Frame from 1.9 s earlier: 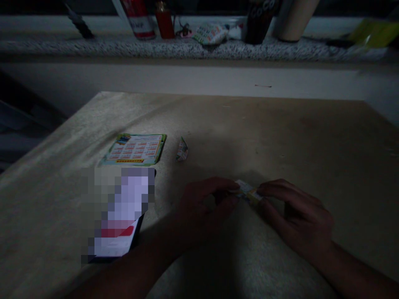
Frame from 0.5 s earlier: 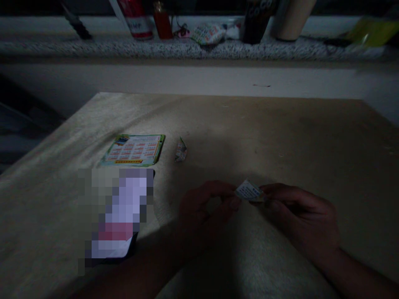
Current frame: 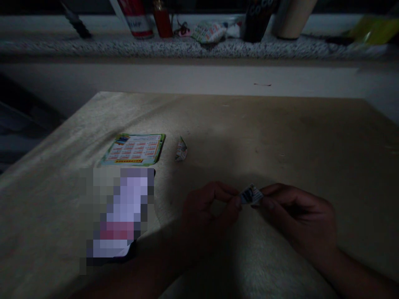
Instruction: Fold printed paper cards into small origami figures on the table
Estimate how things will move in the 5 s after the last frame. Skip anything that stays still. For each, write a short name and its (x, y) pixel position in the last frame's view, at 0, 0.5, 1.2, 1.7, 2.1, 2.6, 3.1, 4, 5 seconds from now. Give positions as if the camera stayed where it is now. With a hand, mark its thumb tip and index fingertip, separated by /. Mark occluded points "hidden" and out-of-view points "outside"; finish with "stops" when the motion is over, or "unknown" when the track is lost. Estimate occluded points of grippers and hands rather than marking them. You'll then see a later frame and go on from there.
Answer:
small folded printed paper card: (251, 196) (251, 196) (252, 204) (260, 214) (256, 205) (258, 205) (254, 205) (250, 220) (259, 211)
left hand: (236, 201)/(235, 207) (238, 202)/(233, 208) (246, 218)/(256, 197) (247, 210)/(255, 210) (248, 209)/(250, 209) (248, 208)/(250, 210) (250, 212)/(250, 211) (248, 222)/(247, 225) (248, 213)/(248, 216)
right hand: (261, 202)/(265, 210) (259, 200)/(265, 211) (261, 198)/(270, 212) (262, 202)/(266, 213) (263, 214)/(258, 208) (259, 211)/(260, 211) (261, 212)/(258, 212) (256, 220)/(253, 225) (261, 214)/(257, 214)

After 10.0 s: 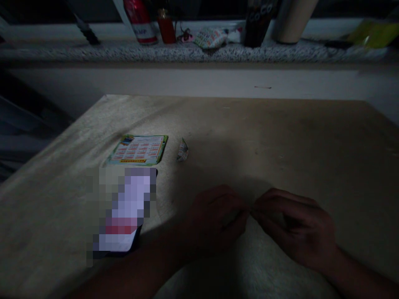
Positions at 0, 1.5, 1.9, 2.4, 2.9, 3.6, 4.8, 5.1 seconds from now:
left hand: (247, 215)/(249, 215) (247, 213)/(244, 215) (248, 215)/(245, 215) (245, 210)/(242, 209) (245, 213)/(243, 212) (244, 209)/(244, 209) (241, 206)/(241, 205) (238, 205)/(240, 204)
right hand: (256, 213)/(255, 219) (255, 212)/(257, 215) (258, 211)/(259, 214) (258, 210)/(259, 214) (257, 212)/(255, 213) (256, 209)/(254, 211) stops

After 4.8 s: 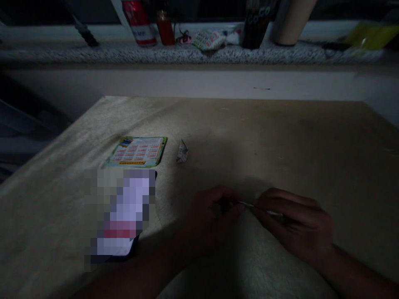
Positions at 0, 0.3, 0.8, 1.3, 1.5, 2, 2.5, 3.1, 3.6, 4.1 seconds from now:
small folded printed paper card: (254, 207) (253, 206) (253, 207) (255, 207) (256, 209) (258, 207) (253, 202) (243, 188) (233, 168) (232, 171)
left hand: (241, 208)/(241, 206) (238, 207)/(240, 206) (237, 208)/(238, 208) (241, 207)/(239, 208) (242, 208)/(240, 208) (241, 204)/(237, 210) (239, 197)/(238, 206) (236, 184)/(235, 195) (224, 162)/(224, 160) (228, 170)/(227, 165)
right hand: (256, 210)/(253, 212) (256, 210)/(254, 210) (257, 210)/(255, 211) (255, 210)/(251, 208) (256, 209)/(252, 210) (251, 210)/(250, 209) (254, 203)/(251, 195) (250, 194)/(245, 190) (232, 171)/(229, 169) (236, 177)/(233, 176)

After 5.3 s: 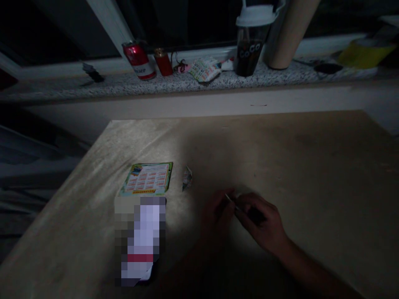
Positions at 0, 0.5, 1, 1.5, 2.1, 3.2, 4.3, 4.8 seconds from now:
small folded printed paper card: (232, 202) (233, 199) (234, 198) (234, 201) (233, 203) (238, 197) (246, 201) (247, 210)
left hand: (232, 203)/(234, 192) (235, 203)/(236, 189) (235, 204)/(237, 190) (236, 210)/(242, 193) (235, 210)/(241, 194) (240, 208)/(240, 189) (241, 208)/(242, 196) (245, 224)/(249, 214)
right hand: (238, 210)/(240, 210) (240, 208)/(239, 206) (240, 207)/(236, 200) (239, 211)/(233, 206) (240, 209)/(232, 205) (246, 203)/(240, 204) (241, 212)/(240, 212) (249, 227)/(247, 224)

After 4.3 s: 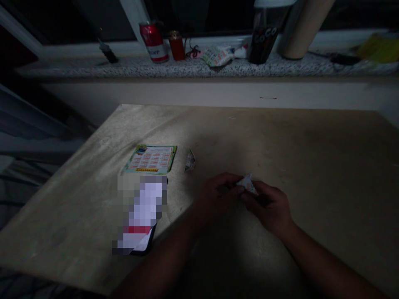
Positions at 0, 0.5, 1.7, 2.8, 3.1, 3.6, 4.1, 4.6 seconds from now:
small folded printed paper card: (247, 184) (248, 193) (248, 201) (249, 207) (249, 208) (249, 210) (250, 211) (248, 213)
left hand: (243, 190)/(244, 180) (246, 206)/(250, 197) (248, 210)/(251, 210) (252, 218)/(250, 195) (254, 216)/(254, 209) (253, 217)/(255, 216) (253, 218)/(255, 213) (257, 216)/(253, 215)
right hand: (242, 195)/(241, 195) (249, 209)/(247, 207) (255, 210)/(253, 211) (255, 213)/(254, 206) (257, 212)/(254, 209) (258, 215)/(259, 217) (258, 212)/(258, 216) (261, 208)/(260, 220)

